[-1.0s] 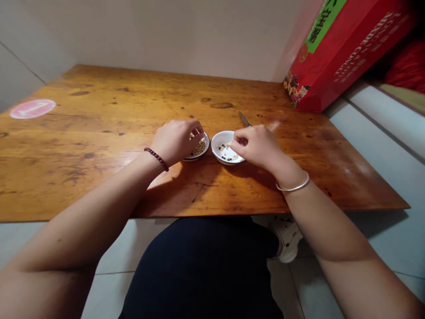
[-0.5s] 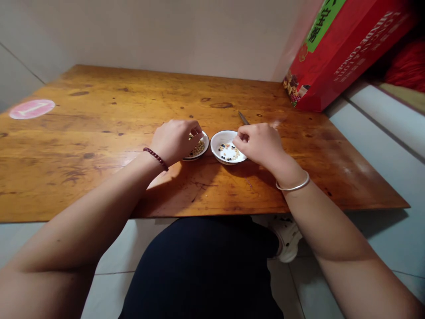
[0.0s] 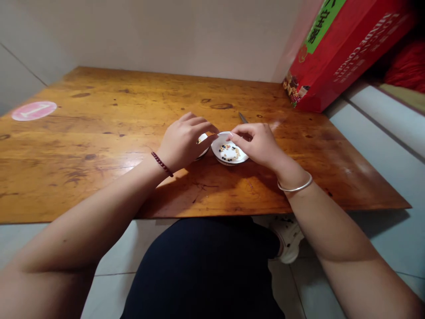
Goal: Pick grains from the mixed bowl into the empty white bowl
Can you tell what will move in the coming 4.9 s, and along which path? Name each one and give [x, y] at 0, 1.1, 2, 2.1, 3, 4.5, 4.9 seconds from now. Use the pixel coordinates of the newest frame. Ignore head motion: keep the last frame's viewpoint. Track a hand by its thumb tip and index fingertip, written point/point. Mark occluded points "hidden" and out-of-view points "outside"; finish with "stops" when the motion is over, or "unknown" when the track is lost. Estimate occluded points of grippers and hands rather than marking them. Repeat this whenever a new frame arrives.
thin beading thread: [224, 134] [227, 131] [262, 105] [265, 102] [223, 134] [227, 132] [227, 134]
left hand: [218, 137]/[216, 135] [206, 128]/[207, 133] [184, 118]/[190, 122] [186, 118]/[191, 123] [212, 131]/[210, 136] [198, 139]/[198, 140] [204, 137]/[203, 136]
right hand: [228, 135]/[228, 142] [232, 132]/[230, 134] [263, 107]/[259, 111] [269, 101]/[262, 106] [226, 135]/[227, 141] [230, 132]/[231, 139] [230, 134]/[232, 141]

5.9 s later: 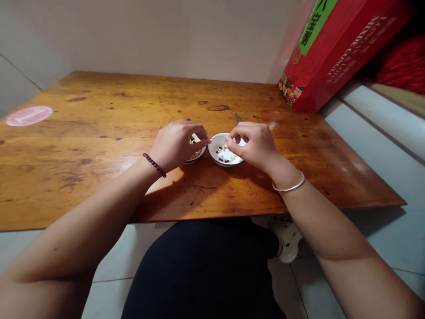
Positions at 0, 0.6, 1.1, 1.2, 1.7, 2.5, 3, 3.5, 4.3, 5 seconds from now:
left hand: [207, 141]/[204, 141] [211, 135]/[209, 135] [212, 137]/[210, 137] [212, 137]/[210, 138] [214, 137]/[209, 139] [214, 138]/[209, 140] [214, 139]/[209, 140] [214, 139]/[209, 140] [216, 148]/[212, 145] [215, 147]/[211, 146]
right hand: [227, 138]/[230, 145] [233, 134]/[238, 144] [233, 134]/[239, 143] [234, 133]/[240, 143] [234, 135]/[240, 145] [235, 135]/[240, 145] [234, 135]/[240, 144] [234, 136]/[240, 145] [226, 141]/[232, 149] [224, 144]/[228, 150]

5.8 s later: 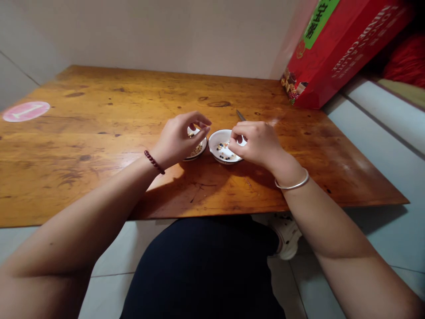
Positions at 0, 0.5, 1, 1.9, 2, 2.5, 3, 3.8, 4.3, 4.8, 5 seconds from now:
thin beading thread: [226, 144] [226, 146] [226, 145] [226, 144] [226, 144] [230, 131] [227, 132] [224, 136] stops
left hand: [209, 130]/[209, 128] [196, 136]/[197, 135] [193, 143]/[189, 146] [195, 141]/[191, 141] [196, 141]/[192, 139] [211, 131]/[204, 123] [212, 133]/[205, 124] [206, 137]/[209, 133] stops
right hand: [232, 140]/[234, 145] [231, 142]/[234, 146] [230, 143]/[233, 147] [232, 139]/[234, 144] [232, 138]/[235, 144] [234, 130]/[236, 139] [232, 131]/[237, 141] [232, 135]/[237, 143] [231, 137]/[236, 143] stops

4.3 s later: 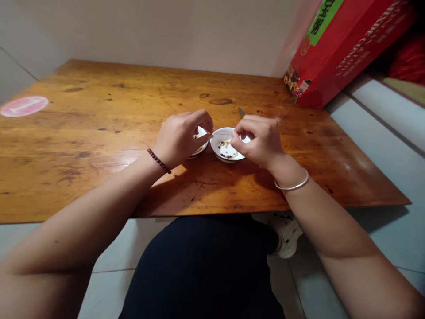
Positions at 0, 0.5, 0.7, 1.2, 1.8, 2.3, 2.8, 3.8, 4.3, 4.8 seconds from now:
thin beading thread: [224, 135] [224, 136] [223, 136] [223, 137] [226, 142] [226, 145] [232, 134] [232, 131] [229, 132] [226, 134]
left hand: [206, 135]/[211, 131] [206, 135]/[211, 133] [206, 134]/[211, 133] [214, 138]/[213, 136] [209, 143]/[223, 137] [188, 132]/[195, 129] [194, 141]/[194, 140] [208, 137]/[205, 129] [211, 136]/[207, 127] [212, 137]/[208, 127]
right hand: [234, 135]/[238, 141] [233, 137]/[236, 143] [232, 137]/[236, 143] [228, 137]/[231, 143] [231, 141]/[232, 145] [232, 141]/[235, 145] [241, 128]/[243, 135] [240, 128]/[245, 138] [236, 132]/[242, 141] [235, 133]/[241, 142]

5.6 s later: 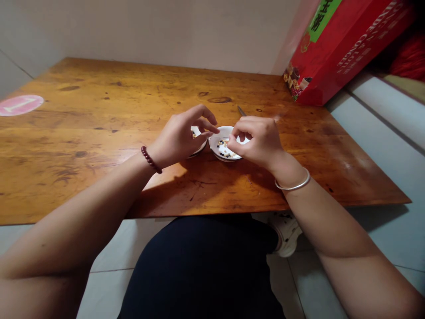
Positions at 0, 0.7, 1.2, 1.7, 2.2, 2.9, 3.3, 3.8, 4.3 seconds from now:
thin beading thread: [225, 137] [233, 130] [230, 128] [228, 130] [227, 131] [221, 134] [226, 144] [235, 118] [230, 119]
left hand: [212, 134]/[213, 126] [191, 141]/[194, 137] [202, 131]/[201, 124] [209, 133]/[208, 120] [211, 133]/[208, 122] [216, 138]/[213, 133] [204, 131]/[211, 128] [192, 144]/[191, 136] [191, 143]/[194, 140]
right hand: [231, 137]/[235, 143] [241, 125]/[244, 133] [235, 127]/[241, 138] [233, 129]/[239, 140] [233, 130]/[238, 140] [223, 135]/[224, 140] [231, 139]/[235, 144] [237, 116]/[239, 129] [235, 117]/[234, 125]

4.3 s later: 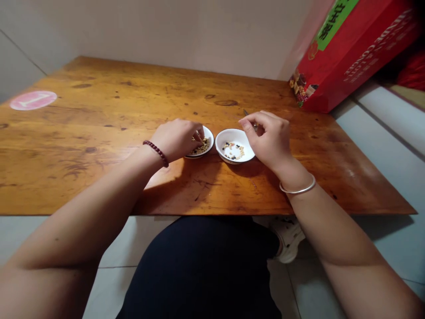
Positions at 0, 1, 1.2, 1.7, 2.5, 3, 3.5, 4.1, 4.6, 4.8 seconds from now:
thin beading thread: [238, 121] [232, 138] [231, 138] [231, 138] [234, 145] [234, 145] [234, 145] [234, 144] stops
left hand: [198, 144]/[201, 141] [214, 139]/[217, 124] [214, 139]/[218, 124] [214, 140]/[219, 126] [198, 133]/[207, 122] [200, 140]/[205, 135] [199, 142]/[207, 137] [201, 145]/[206, 139] [203, 139]/[209, 130] [209, 138]/[215, 125]
right hand: [244, 120]/[241, 128] [241, 138]/[246, 146] [242, 138]/[245, 146] [241, 138]/[244, 146] [241, 141]/[243, 146] [241, 139]/[243, 145] stops

